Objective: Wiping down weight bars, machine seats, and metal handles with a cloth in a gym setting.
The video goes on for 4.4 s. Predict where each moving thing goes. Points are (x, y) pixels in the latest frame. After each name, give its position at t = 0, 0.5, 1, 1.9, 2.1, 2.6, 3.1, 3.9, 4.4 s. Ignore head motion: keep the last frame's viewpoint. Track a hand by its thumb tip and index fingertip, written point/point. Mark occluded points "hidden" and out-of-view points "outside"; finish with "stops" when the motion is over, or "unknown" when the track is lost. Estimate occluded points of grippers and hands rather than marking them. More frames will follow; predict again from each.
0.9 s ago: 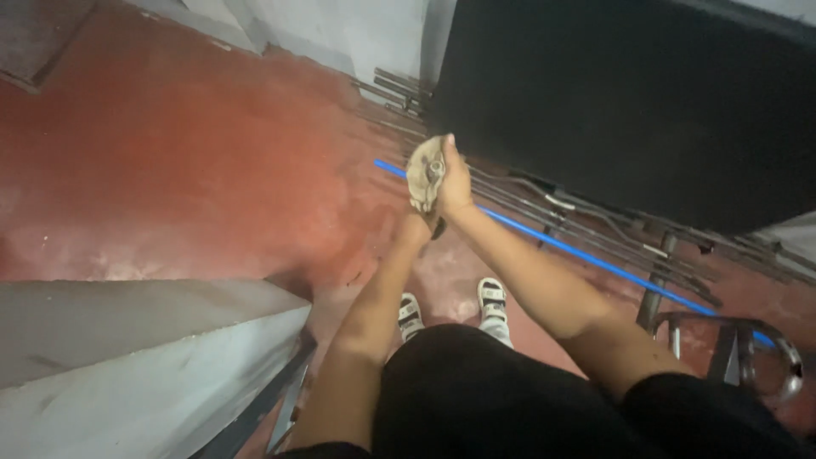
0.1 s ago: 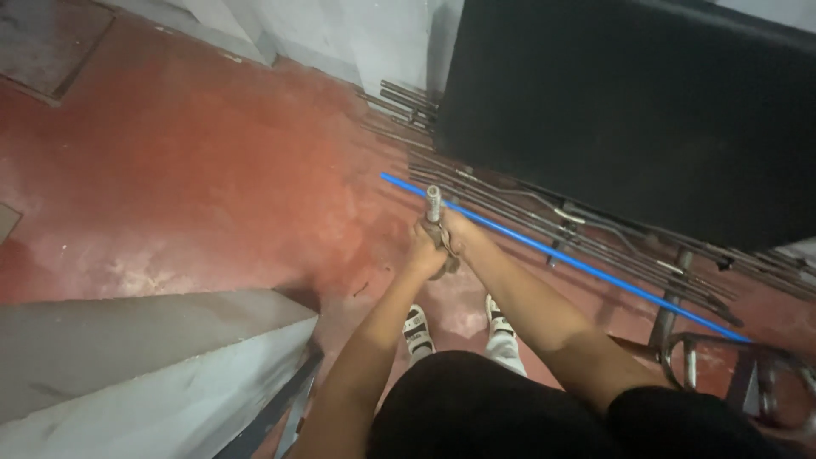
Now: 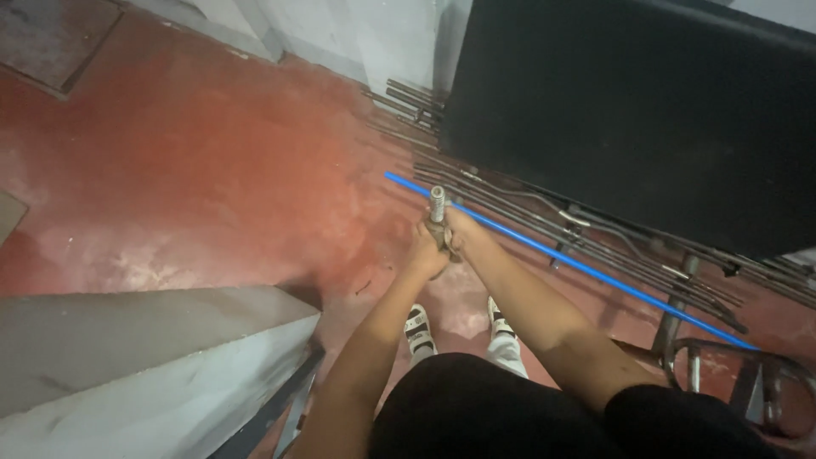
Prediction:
curved chrome weight bar: (437, 214) (437, 216) (450, 213) (445, 223) (446, 224) (444, 218) (429, 216) (368, 229) (351, 277)
beige cloth: (451, 244) (448, 224) hidden hidden hidden (465, 239) (452, 216) (415, 239) (391, 309)
dark olive cloth: (436, 235) (433, 235) (441, 228) (439, 247) (438, 249) (445, 246) (444, 245) (407, 259) (393, 325)
left hand: (456, 246)/(425, 217) (436, 254)/(422, 226) (459, 241)/(430, 211) (450, 259)/(437, 218) (450, 263)/(441, 227) (446, 258)/(433, 232) (436, 268)/(427, 222) (421, 278)/(379, 243) (409, 336)/(359, 314)
right hand: (429, 207)/(427, 213) (442, 192)/(425, 200) (463, 200)/(445, 203) (432, 228)/(431, 229) (436, 231)/(440, 234) (461, 221)/(455, 230) (455, 233)/(454, 215) (436, 257)/(414, 225) (417, 318)/(382, 297)

